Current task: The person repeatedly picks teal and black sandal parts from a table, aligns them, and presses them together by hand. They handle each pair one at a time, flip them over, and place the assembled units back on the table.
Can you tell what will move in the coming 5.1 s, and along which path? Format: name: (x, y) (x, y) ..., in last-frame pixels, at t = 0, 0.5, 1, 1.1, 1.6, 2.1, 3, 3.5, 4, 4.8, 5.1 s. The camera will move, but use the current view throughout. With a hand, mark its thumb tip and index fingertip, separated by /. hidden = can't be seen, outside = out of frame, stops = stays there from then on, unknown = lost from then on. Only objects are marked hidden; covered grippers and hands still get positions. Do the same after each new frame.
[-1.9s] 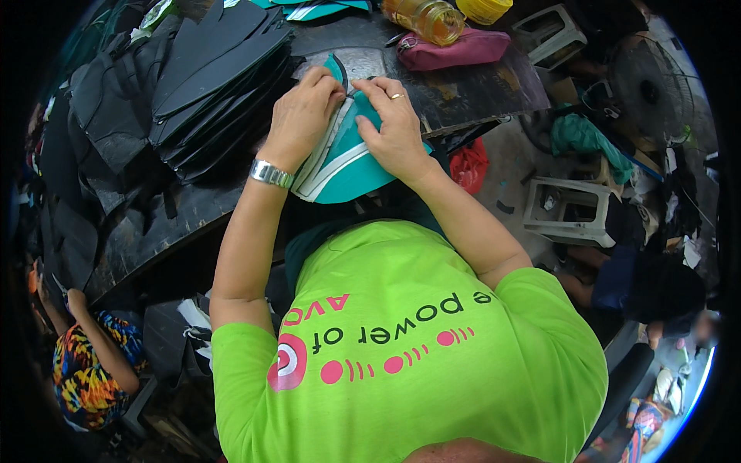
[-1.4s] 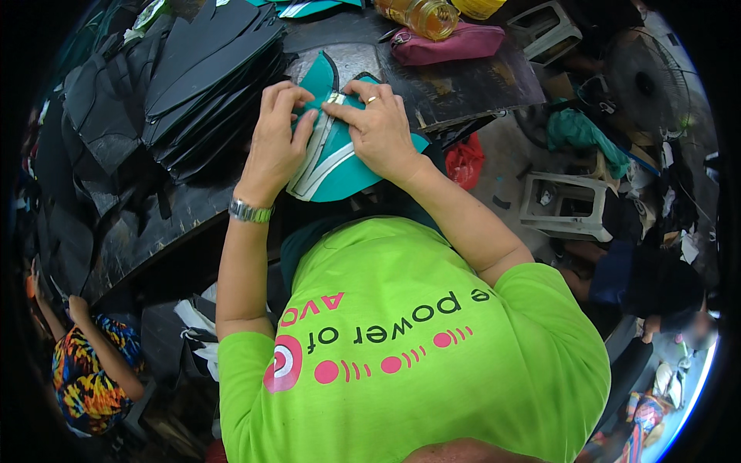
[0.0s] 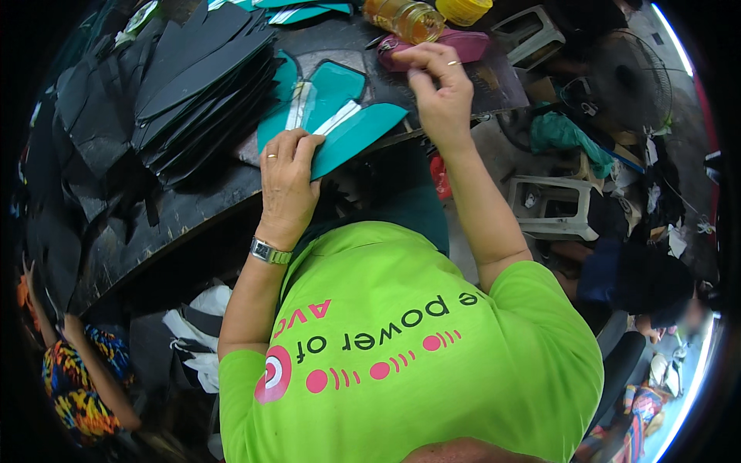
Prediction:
teal and black sandal upper with white stripes: (324, 116) (327, 110) (329, 120) (330, 120) (326, 116) (328, 89) outside stops
teal and black sandal upper with white stripes: hidden hidden hidden hidden hidden (204, 43) (204, 43) (204, 43) (212, 43) (292, 88) (324, 121)
left hand: (318, 168)/(322, 137) (332, 142)/(335, 116) (346, 102)/(342, 92) (345, 105)/(339, 97) (334, 178)/(323, 142) (299, 142)/(328, 109) (205, 70)/(184, 53) (203, 71)/(186, 53) (215, 88)/(193, 52) (171, 96)/(164, 72) (280, 125)/(259, 88)
right hand: (410, 77)/(396, 61) (426, 66)/(417, 46) (370, 116)/(361, 94) (369, 116)/(359, 98) (357, 127)/(355, 104) (444, 77)/(444, 49) (426, 64)/(419, 39) (417, 60)/(413, 34) (396, 34)/outside (472, 37)/(525, 22) (362, 104)/(384, 43)

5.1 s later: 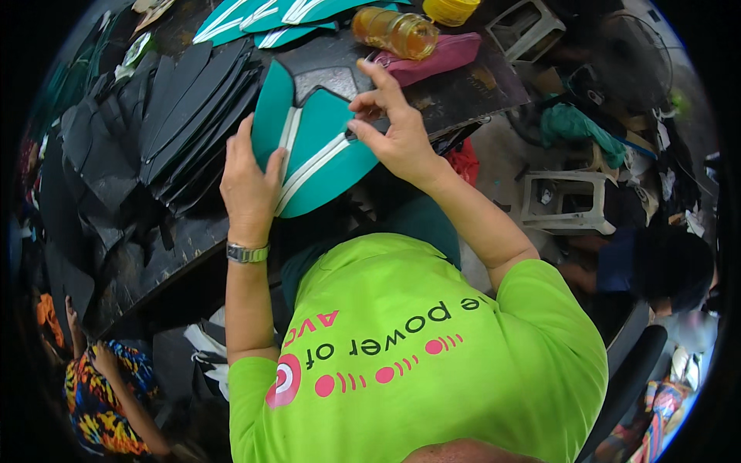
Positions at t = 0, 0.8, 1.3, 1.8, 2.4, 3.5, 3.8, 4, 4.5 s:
teal and black sandal upper with white stripes: (315, 145) (320, 164) (323, 163) (321, 161) (322, 150) (332, 140) (328, 140) stops
left hand: (278, 149)/(254, 116) (317, 120)/(306, 96) (314, 114)/(306, 112) (311, 147)/(295, 124) (336, 210)/(327, 168) (357, 120)/(359, 118) (343, 123)/(338, 119) (333, 130)/(330, 124) (327, 195)/(315, 152)
right hand: (354, 122)/(366, 58) (332, 128)/(336, 74) (333, 127)/(331, 87) (334, 129)/(310, 117) (334, 134)/(315, 125) (392, 110)/(388, 73) (385, 128)/(380, 94) (367, 149)/(363, 119) (360, 157)/(343, 137)

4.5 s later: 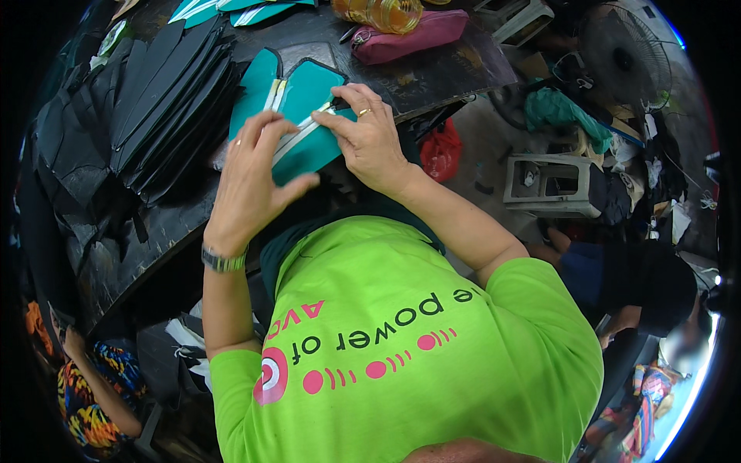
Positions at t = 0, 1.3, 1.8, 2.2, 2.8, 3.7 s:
teal and black sandal upper with white stripes: (301, 116) outside outside hidden hidden hidden
teal and black sandal upper with white stripes: hidden (156, 77) (165, 58) (95, 83) (299, 153) (295, 154)
left hand: (304, 176)/(291, 131) (143, 10)/(138, 2) (149, 90)/(145, 83) unknown
right hand: (338, 135)/(321, 114) (427, 40)/(457, 0) (410, 48)/(401, 26) (414, 48)/(407, 25) (321, 128)/(316, 71) (306, 144)/(290, 127)

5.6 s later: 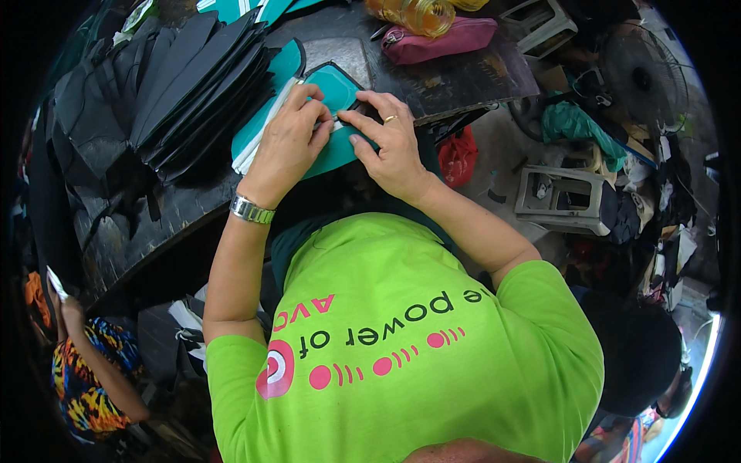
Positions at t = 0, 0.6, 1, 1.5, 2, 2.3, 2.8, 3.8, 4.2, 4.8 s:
teal and black sandal upper with white stripes: (310, 122) (309, 117) (305, 116) outside outside outside outside hidden hidden hidden
teal and black sandal upper with white stripes: hidden hidden hidden hidden (211, 50) (211, 50) (188, 57) (323, 148) (324, 144) (317, 144)
left hand: (330, 127)/(325, 116) (303, 184)/(296, 143) (290, 182)/(291, 146) (206, 9)/outside (248, 59)/(234, 25) (198, 105)/(180, 82) (161, 79)/(158, 73) (325, 102)/(317, 79) (322, 96)/(311, 91) (304, 132)/(290, 112)
right hand: (354, 141)/(344, 115) (351, 145)/(340, 114) (341, 159)/(310, 143) (534, 70)/(594, 38) (458, 63)/(449, 33) (440, 51)/(429, 27) (457, 60)/(446, 27) (346, 122)/(343, 62) (346, 121)/(341, 67) (337, 126)/(311, 106)

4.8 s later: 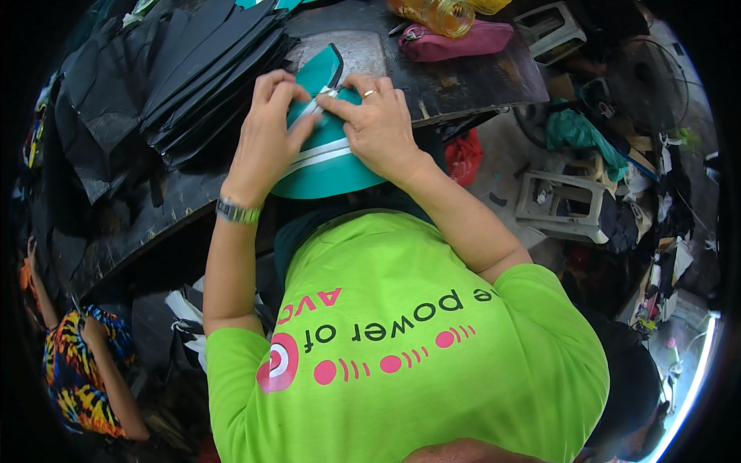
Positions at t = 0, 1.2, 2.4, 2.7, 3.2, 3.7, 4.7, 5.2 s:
teal and black sandal upper with white stripes: (330, 137) (342, 103) (320, 106) (320, 106) (319, 108) (319, 110) outside outside
left hand: (318, 123)/(305, 102) (343, 132)/(357, 100) (364, 110)/(357, 93) (353, 105)/(345, 100) (333, 140)/(321, 103) (326, 179)/(309, 104) outside (184, 74)/(179, 56)
right hand: (351, 120)/(327, 97) (458, 53)/(449, 32) (389, 108)/(390, 57) (389, 107)/(372, 79) (367, 123)/(342, 113) (377, 121)/(357, 98) (458, 56)/(490, 9) (429, 76)/(422, 56)

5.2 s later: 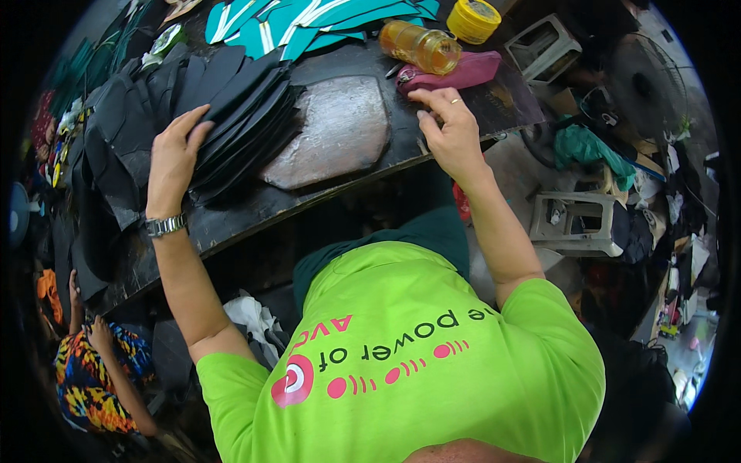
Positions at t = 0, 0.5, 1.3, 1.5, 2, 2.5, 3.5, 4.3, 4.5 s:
teal and black sandal upper with white stripes: (226, 95) (329, 155) (343, 176) (344, 174) (340, 175) (338, 169) (345, 152) (336, 172) (335, 175)
left hand: (205, 120)/(199, 103) (268, 142)/(267, 115) (338, 130)/(337, 115) (335, 132)/(331, 124) (327, 142)/(322, 127) (341, 218)/(329, 176) (356, 182)/(346, 156) (345, 175)/(334, 153) (360, 162)/(361, 142)
right hand: (423, 114)/(415, 95) (444, 91)/(439, 67) (363, 143)/(352, 109) (363, 142)/(349, 113) (361, 141)/(353, 117) (363, 148)/(337, 138) (450, 92)/(444, 66) (380, 152)/(368, 110) (381, 153)/(375, 108)

